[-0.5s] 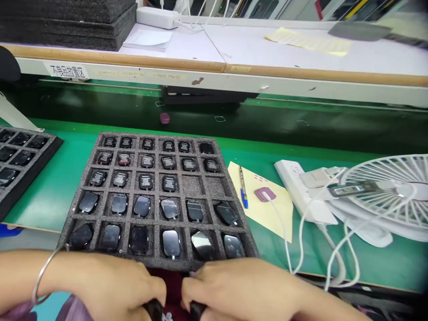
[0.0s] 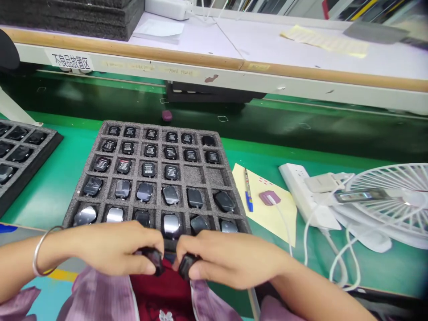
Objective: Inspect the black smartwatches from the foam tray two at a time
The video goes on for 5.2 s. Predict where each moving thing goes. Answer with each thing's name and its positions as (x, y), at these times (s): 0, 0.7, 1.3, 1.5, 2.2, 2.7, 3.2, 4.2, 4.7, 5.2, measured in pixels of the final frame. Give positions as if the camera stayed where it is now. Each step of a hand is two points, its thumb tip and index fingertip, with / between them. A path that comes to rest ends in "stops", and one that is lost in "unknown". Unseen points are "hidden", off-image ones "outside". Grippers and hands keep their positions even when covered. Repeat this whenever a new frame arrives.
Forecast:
black smartwatch: (151, 259) (155, 160) (152, 159) (152, 158) (153, 160) (153, 161) (152, 162) (154, 162) (158, 157) (160, 156)
black smartwatch: (189, 265) (172, 160) (173, 158) (175, 158) (177, 160) (179, 160) stops
left hand: (154, 266)/(157, 261) (163, 166)/(162, 157) (163, 165)/(158, 153) (162, 164)/(158, 153) (162, 166)/(159, 154) (160, 169)/(158, 154) (161, 169)/(159, 154) (163, 169)/(160, 155) (169, 164)/(160, 148) (164, 150)/(158, 147)
right hand: (184, 270)/(180, 265) (172, 166)/(166, 155) (178, 165)/(165, 153) (179, 165)/(167, 153) (183, 168)/(168, 155) (184, 167)/(169, 154) (184, 167)/(171, 153) (186, 169)/(171, 155) (181, 160)/(170, 151) (180, 159)/(176, 149)

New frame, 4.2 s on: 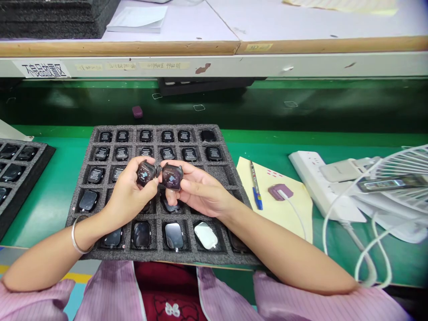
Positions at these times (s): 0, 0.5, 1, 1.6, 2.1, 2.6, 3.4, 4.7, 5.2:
black smartwatch: (146, 173) (150, 167) (151, 167) (154, 171) (152, 172) (153, 171) (157, 174) (172, 213) hidden
black smartwatch: (172, 176) (172, 168) (175, 167) (176, 170) (175, 170) (176, 171) (179, 172) (173, 164) (193, 191)
left hand: (157, 179)/(153, 163) (162, 174)/(153, 155) (155, 161)/(150, 155) (156, 174)/(154, 160) (161, 178)/(153, 162) (157, 178)/(154, 162) (161, 177)/(158, 164) (182, 247)/(194, 189) unknown
right hand: (179, 183)/(163, 164) (175, 170)/(163, 158) (174, 167)/(170, 155) (170, 174)/(169, 159) (171, 179)/(169, 160) (171, 180)/(169, 160) (171, 173)/(172, 161) (169, 177)/(168, 151) unknown

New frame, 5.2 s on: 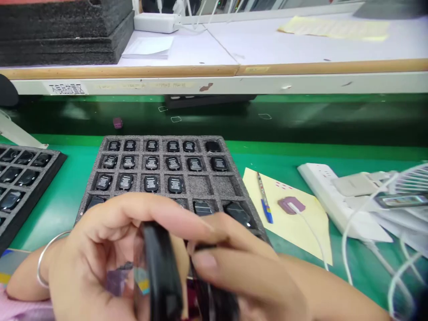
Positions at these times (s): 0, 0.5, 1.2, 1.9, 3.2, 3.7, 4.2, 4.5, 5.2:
black smartwatch: hidden (170, 299) hidden hidden (132, 170) (147, 153) (147, 138) (156, 139) (161, 146)
black smartwatch: (200, 198) hidden hidden hidden hidden (226, 152) (198, 138) (192, 146) (191, 148)

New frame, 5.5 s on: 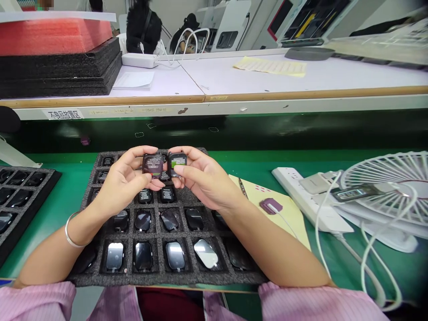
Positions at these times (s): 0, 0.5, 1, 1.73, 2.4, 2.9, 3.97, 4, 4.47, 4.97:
black smartwatch: (153, 164) (150, 163) (153, 165) (152, 165) (147, 156) (147, 155) (142, 156) (141, 156) (145, 158) (144, 159)
black smartwatch: (177, 164) (176, 163) (178, 163) (177, 163) (178, 153) (179, 153) (173, 157) stops
left hand: (157, 174)/(154, 151) (159, 173)/(152, 148) (157, 175)/(155, 149) (152, 175)/(154, 150) (150, 167)/(146, 137) (147, 166)/(146, 135) (156, 166)/(143, 142) (156, 166)/(142, 142) (156, 169)/(145, 144) (157, 165)/(146, 145)
right hand: (169, 169)/(169, 153) (172, 167)/(170, 153) (170, 167)/(172, 152) (174, 175)/(170, 153) (182, 150)/(173, 139) (179, 167)/(175, 140) (174, 173)/(170, 144) (174, 172)/(170, 145) (174, 162)/(170, 146) (173, 163)/(169, 147)

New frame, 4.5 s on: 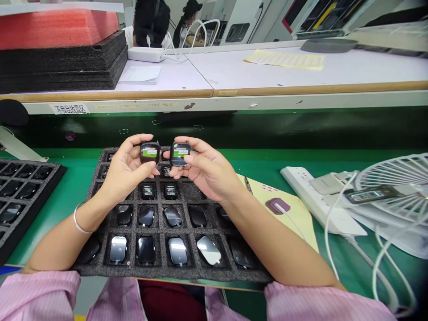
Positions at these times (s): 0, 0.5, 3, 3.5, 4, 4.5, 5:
black smartwatch: (150, 152) (149, 154) hidden hidden (161, 163) (153, 157) (153, 158)
right hand: (179, 157)/(176, 141) (178, 158)/(175, 142) (171, 149)/(169, 147) (170, 149)/(168, 148) (180, 141)/(175, 141) (175, 164)/(174, 148) (175, 171)/(171, 148)

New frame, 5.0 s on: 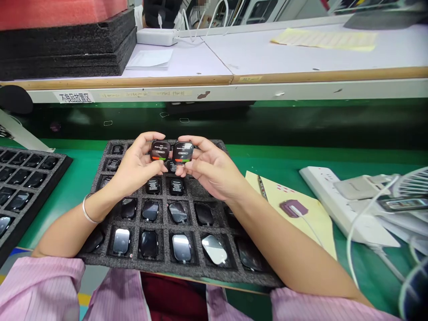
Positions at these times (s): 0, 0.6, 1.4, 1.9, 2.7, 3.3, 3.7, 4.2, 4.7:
black smartwatch: (160, 151) (160, 150) (162, 151) (157, 154) (201, 183) (199, 190) (199, 190) hidden hidden
black smartwatch: (183, 152) (183, 152) (185, 151) (187, 154) (237, 184) (229, 187) (225, 188) (225, 188) hidden
black smartwatch: hidden hidden hidden hidden hidden (98, 209) (103, 207) (137, 170) (159, 162)
black smartwatch: (128, 208) (128, 208) (128, 208) (128, 208) (128, 208) (128, 208) (125, 209) (158, 177) (174, 166)
left hand: (166, 167)/(161, 139) (169, 165)/(161, 141) (167, 162)/(161, 139) (171, 160)/(161, 148) (208, 197)/(208, 180) (99, 200)/(89, 203) (104, 211)/(100, 207) (148, 178)/(142, 161) (168, 169)/(161, 154)
right hand: (183, 165)/(179, 141) (183, 163)/(180, 141) (185, 165)/(181, 139) (191, 151)/(178, 143) (231, 196)/(225, 175) (192, 200)/(182, 191) (120, 215)/(128, 204) (147, 186)/(150, 178) (174, 171)/(165, 154)

